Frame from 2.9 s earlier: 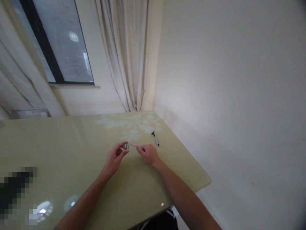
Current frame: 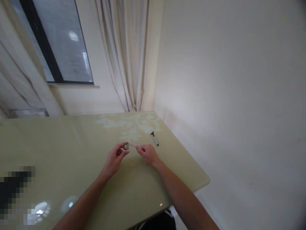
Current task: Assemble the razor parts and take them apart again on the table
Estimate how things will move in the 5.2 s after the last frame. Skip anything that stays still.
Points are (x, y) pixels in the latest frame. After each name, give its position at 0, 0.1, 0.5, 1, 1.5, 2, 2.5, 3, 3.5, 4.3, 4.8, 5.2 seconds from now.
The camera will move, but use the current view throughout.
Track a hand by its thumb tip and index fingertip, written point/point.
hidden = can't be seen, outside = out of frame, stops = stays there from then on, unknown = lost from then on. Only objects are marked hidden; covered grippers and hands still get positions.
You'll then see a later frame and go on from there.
green razor cartridge: (127, 147) (127, 146) (128, 147) (127, 147) (127, 147) (127, 146) (127, 146) (126, 145) (145, 139) (146, 139) stops
white toothbrush with dark bristles: (137, 148) (135, 150) (135, 148) (138, 146) (137, 146) (135, 149) (137, 147) (156, 136) (163, 136) stops
left hand: (128, 150)/(128, 143) (128, 150)/(128, 143) (129, 150)/(129, 144) (129, 150)/(129, 143) (129, 149)/(128, 143) (128, 149)/(128, 143) (128, 149)/(127, 143) (128, 148)/(127, 143) (146, 141)/(145, 138) (148, 142)/(146, 137) (142, 151)/(143, 156) (139, 154)/(139, 157)
right hand: (135, 147)/(142, 156) (135, 147)/(141, 156) (135, 147)/(142, 155) (136, 145)/(143, 155) (136, 147)/(142, 155) (134, 148)/(141, 156) (136, 147)/(144, 155) (154, 134)/(153, 142) (164, 137)/(162, 138) (164, 138)/(163, 135) (136, 149)/(137, 149) (132, 153)/(130, 151)

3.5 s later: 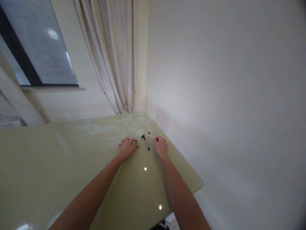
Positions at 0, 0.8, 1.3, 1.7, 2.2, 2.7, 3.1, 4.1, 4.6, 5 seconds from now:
green razor cartridge: (135, 143) (137, 142) (137, 142) (137, 142) (137, 142) (135, 143) (92, 157) (82, 157) (78, 161) (78, 161)
white toothbrush with dark bristles: (154, 138) (155, 139) (154, 140) (154, 140) (154, 140) (154, 140) (154, 140) (154, 140) (154, 140) (144, 142)
silver and black razor handle: (146, 143) (146, 143) (146, 143) (146, 143) (146, 143) (146, 141) (147, 141) (103, 152) stops
dark razor cartridge: (142, 136) (142, 136) (142, 136) (142, 136) (142, 136) (143, 136) (144, 135) (101, 145) stops
left hand: (137, 145)/(136, 141) (139, 145)/(137, 140) (131, 157)/(133, 162) (127, 161)/(128, 164) (133, 156)/(137, 149) (137, 146)/(136, 144) (100, 158)/(99, 154) (84, 159)/(86, 155) (90, 155)/(90, 154) (105, 158)/(107, 159)
right hand: (156, 138)/(154, 139) (156, 140)/(155, 136) (124, 156)/(126, 155) (119, 161)/(118, 159) (138, 141)/(137, 141) (148, 140)/(147, 140) (147, 143)/(147, 141) (104, 155)/(104, 152) (135, 142)/(137, 139) (148, 144)/(146, 142)

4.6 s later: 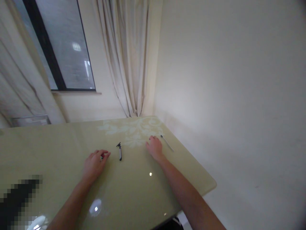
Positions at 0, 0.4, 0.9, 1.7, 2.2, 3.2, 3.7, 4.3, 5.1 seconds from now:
white toothbrush with dark bristles: (167, 144) (158, 143) (126, 148) stops
silver and black razor handle: (120, 153) (119, 152) (115, 152) (113, 154) (114, 154) (120, 151) (141, 151) (136, 159) (136, 159)
dark razor cartridge: (118, 144) (117, 145) (114, 145) (113, 145) (113, 146) (119, 141) (137, 139) (128, 158) (128, 159)
left hand: (110, 153)/(108, 152) (122, 156)/(122, 157) (118, 158)/(119, 158) (130, 165)/(127, 172) (115, 155)/(111, 162) (121, 156)/(117, 163) (136, 164)/(132, 168) (131, 162)/(132, 151) (132, 164)/(132, 154)
right hand: (148, 143)/(149, 141) (160, 146)/(157, 144) (126, 154)/(125, 151) (137, 154)/(139, 158) (134, 158)/(138, 161) (135, 149)/(135, 157) (139, 145)/(137, 154) (134, 156)/(134, 166) (133, 157)/(136, 167)

